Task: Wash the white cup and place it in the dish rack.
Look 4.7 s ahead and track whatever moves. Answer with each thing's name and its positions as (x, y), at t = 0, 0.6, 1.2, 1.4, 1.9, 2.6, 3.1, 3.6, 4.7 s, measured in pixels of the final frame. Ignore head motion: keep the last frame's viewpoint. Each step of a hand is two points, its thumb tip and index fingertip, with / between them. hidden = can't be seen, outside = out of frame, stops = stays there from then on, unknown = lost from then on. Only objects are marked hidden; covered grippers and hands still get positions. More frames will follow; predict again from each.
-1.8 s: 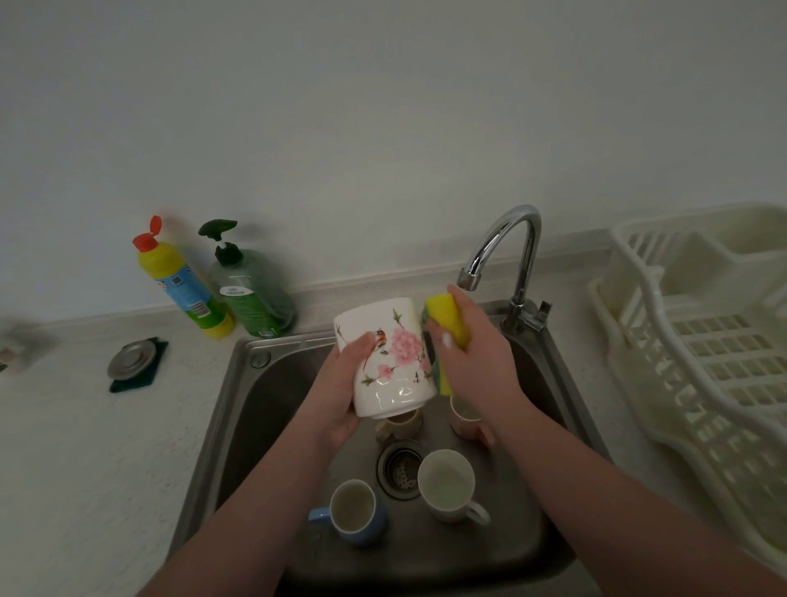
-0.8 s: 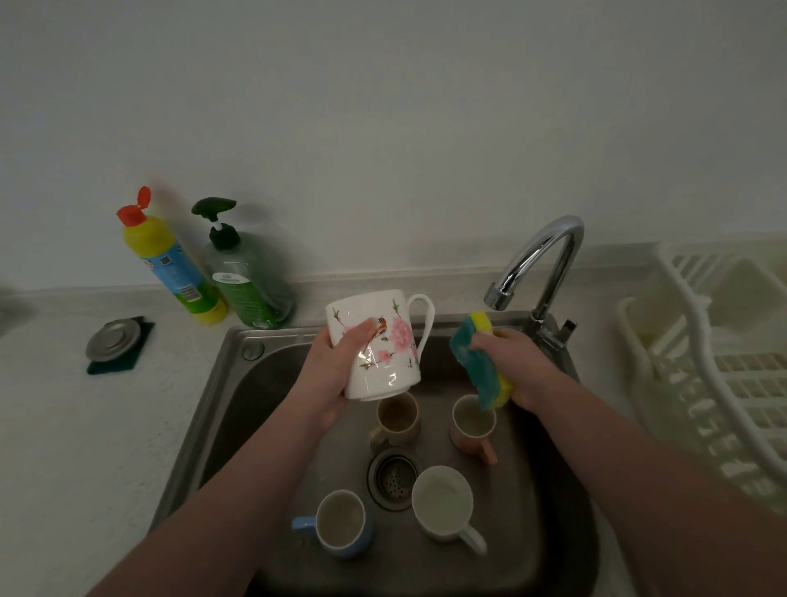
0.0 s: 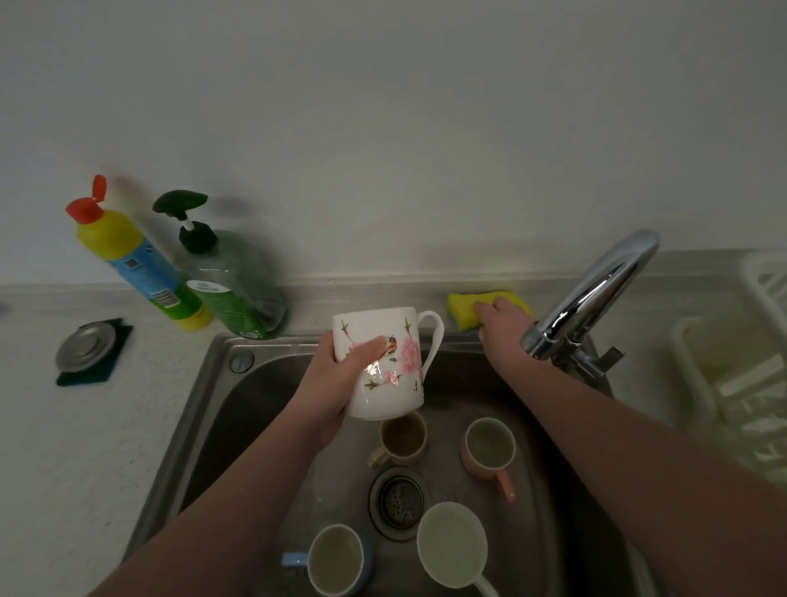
white floral mug: (380, 363) (384, 369) (464, 404) (467, 408) (465, 409) (499, 418) (536, 423) (461, 428) (526, 455)
left hand: (385, 350)/(379, 333) (391, 355)/(382, 338) (485, 396)/(465, 364) (484, 401)/(467, 367) (475, 398)/(477, 372) (495, 377)/(496, 376) (556, 384)/(531, 365) (476, 463)/(455, 364) (365, 391)/(370, 391)
right hand: (485, 326)/(478, 319) (486, 335)/(476, 308) (601, 371)/(611, 345) (604, 375)/(603, 341) (538, 343)/(526, 361) (549, 362)/(558, 380) (591, 376)/(577, 391) (507, 374)/(504, 384) (482, 390)/(495, 403)

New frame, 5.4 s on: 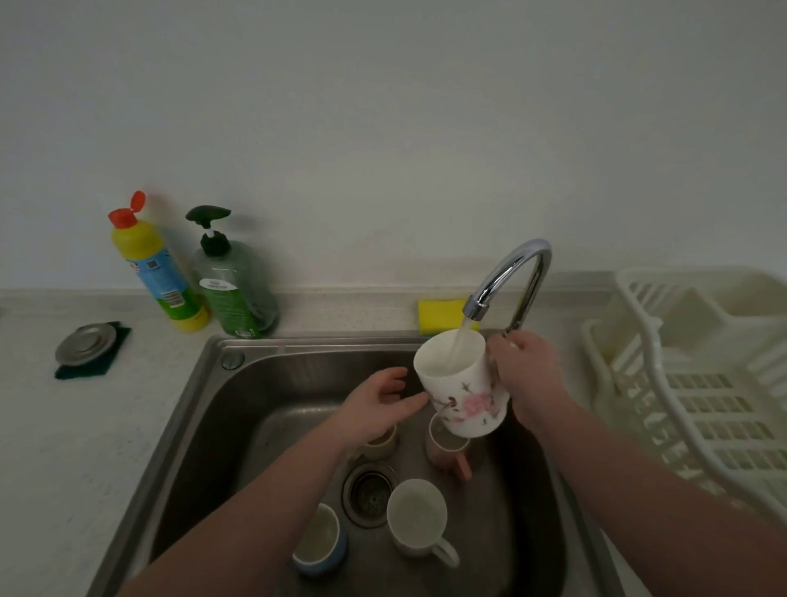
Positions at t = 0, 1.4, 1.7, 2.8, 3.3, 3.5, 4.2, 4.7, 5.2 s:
white floral mug: (460, 383) (427, 393) (453, 384) (434, 375) (431, 377) (431, 376) (421, 393) (406, 395) (387, 363)
left hand: (428, 397)/(409, 370) (449, 397)/(435, 368) (464, 361)/(450, 363) (448, 385)/(429, 339) (444, 383)/(424, 339) (444, 384)/(424, 338) (428, 369)/(415, 364) (352, 374)/(358, 381) (352, 353)/(361, 368)
right hand: (491, 340)/(496, 357) (461, 335)/(481, 357) (484, 330)/(494, 350) (477, 342)/(474, 358) (523, 362)/(515, 360) (528, 356)/(521, 355) (443, 340)/(452, 355) (406, 381)/(435, 395) (397, 411)/(422, 414)

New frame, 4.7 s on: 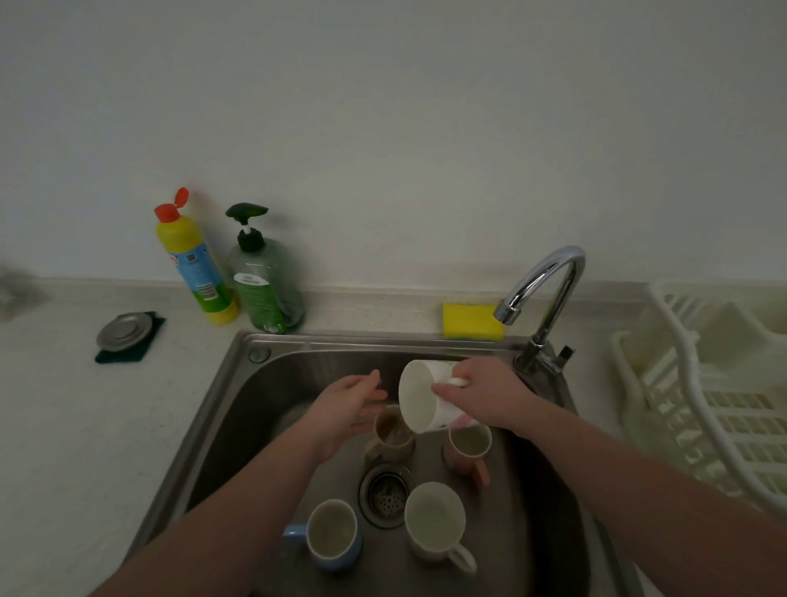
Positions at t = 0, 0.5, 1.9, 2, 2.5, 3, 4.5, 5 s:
white floral mug: (433, 395) (414, 363) (371, 364) (375, 360) (469, 257) outside (770, 395) (747, 399)
left hand: (379, 373)/(383, 380) (380, 352)/(388, 366) (398, 395)/(367, 331) (402, 392)/(369, 329) (481, 299)/(451, 227) outside/(768, 194) (742, 421)/(734, 341) (708, 422)/(723, 341)
right hand: (432, 382)/(462, 397) (424, 410)/(449, 415) (415, 385)/(432, 398) (419, 379)/(436, 393) (532, 279)/(546, 305) outside (777, 435)/(771, 443) (748, 440)/(733, 431)

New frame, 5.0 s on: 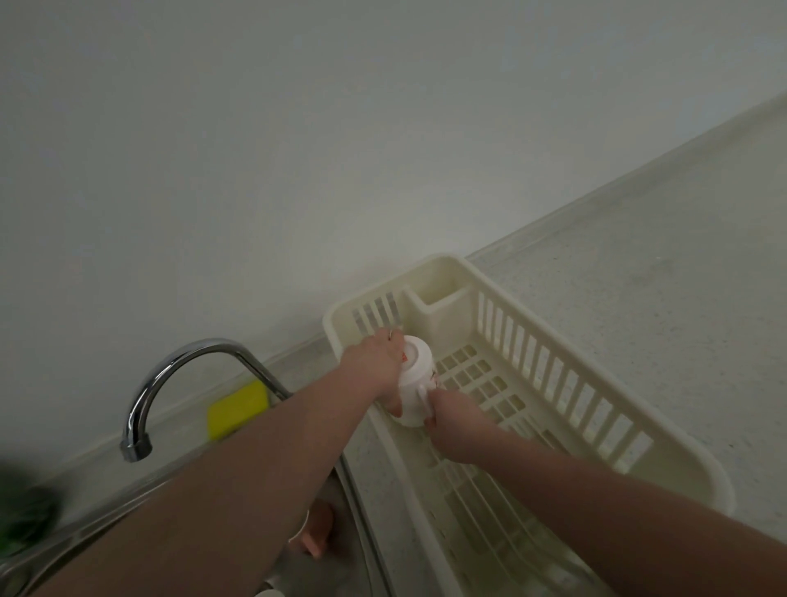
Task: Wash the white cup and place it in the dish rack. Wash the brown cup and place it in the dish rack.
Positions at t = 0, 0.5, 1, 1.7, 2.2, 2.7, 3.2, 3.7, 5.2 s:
white floral mug: (413, 379) (414, 378) (351, 398) stops
yellow and green sponge: (237, 409) (237, 409) (237, 409) (237, 409) (235, 407) (179, 419) (36, 457) outside outside
left hand: (401, 413)/(397, 332) (404, 415)/(401, 325) (328, 384)/(324, 372) (109, 550)/(112, 530) (87, 524)/(91, 507) (52, 512)/(57, 497) outside outside outside
right hand: (428, 413)/(429, 404) (423, 416)/(426, 408) (357, 383)/(365, 400) (201, 467)/(220, 452) (215, 444)/(206, 404) (178, 433)/(174, 420) (32, 439)/(30, 433) outside outside

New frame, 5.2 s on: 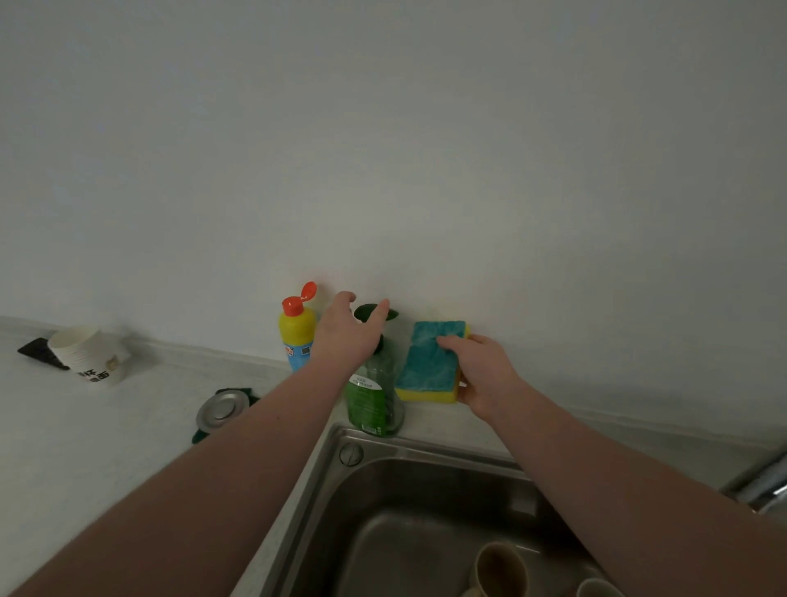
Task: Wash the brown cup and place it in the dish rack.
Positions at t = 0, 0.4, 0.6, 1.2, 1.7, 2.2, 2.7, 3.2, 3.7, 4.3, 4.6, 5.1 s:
yellow and green sponge: (433, 361) (468, 412) (491, 446) (569, 569) (573, 574) (568, 577) (572, 569) (573, 530) (590, 462) (602, 516) (627, 478) (594, 500)
brown mug: (499, 571) (499, 571) (499, 571) (499, 571) (498, 579) (504, 577) (501, 540) (516, 506) (578, 453) (601, 470) (621, 442) (607, 444)
left hand: (384, 297)/(353, 292) (386, 343)/(367, 338) (402, 388)/(389, 389) (463, 548)/(457, 534) (474, 592)/(459, 571) (489, 580)/outside (479, 533)/(485, 558) (495, 483)/(499, 525) (550, 442)/(525, 479) (587, 448)/(523, 476) (594, 431)/(559, 472) (593, 417)/(541, 454)
right hand: (435, 342)/(436, 338) (468, 387)/(468, 382) (484, 421)/(485, 414) (559, 543)/(565, 525) (567, 552)/(570, 536) (563, 536)/(550, 549) (562, 526)/(552, 534) (553, 487)/(547, 492) (571, 460)/(537, 468) (586, 529)/(548, 471) (580, 490)/(561, 437) (581, 506)/(540, 437)

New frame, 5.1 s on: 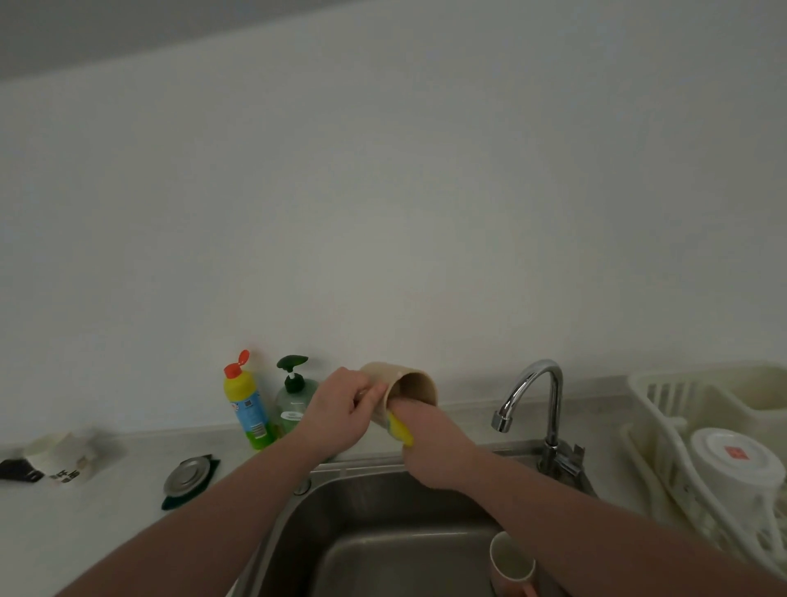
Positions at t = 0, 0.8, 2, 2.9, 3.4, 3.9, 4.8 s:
yellow and green sponge: (400, 427) (407, 416) (419, 412) (415, 419) (421, 417) (398, 412) (405, 430)
brown mug: (398, 393) (401, 389) (411, 387) (408, 402) (410, 383) (401, 372) (399, 390)
left hand: (385, 379)/(363, 406) (382, 373)/(365, 398) (391, 367)/(370, 389) (396, 377)/(368, 388) (361, 406)/(370, 336) (402, 389)/(379, 338) (405, 423)/(393, 354)
right hand: (400, 436)/(376, 403) (418, 429)/(381, 395) (438, 425)/(393, 390) (434, 441)/(403, 415) (424, 425)/(404, 400) (397, 414)/(380, 388) (411, 433)/(383, 412)

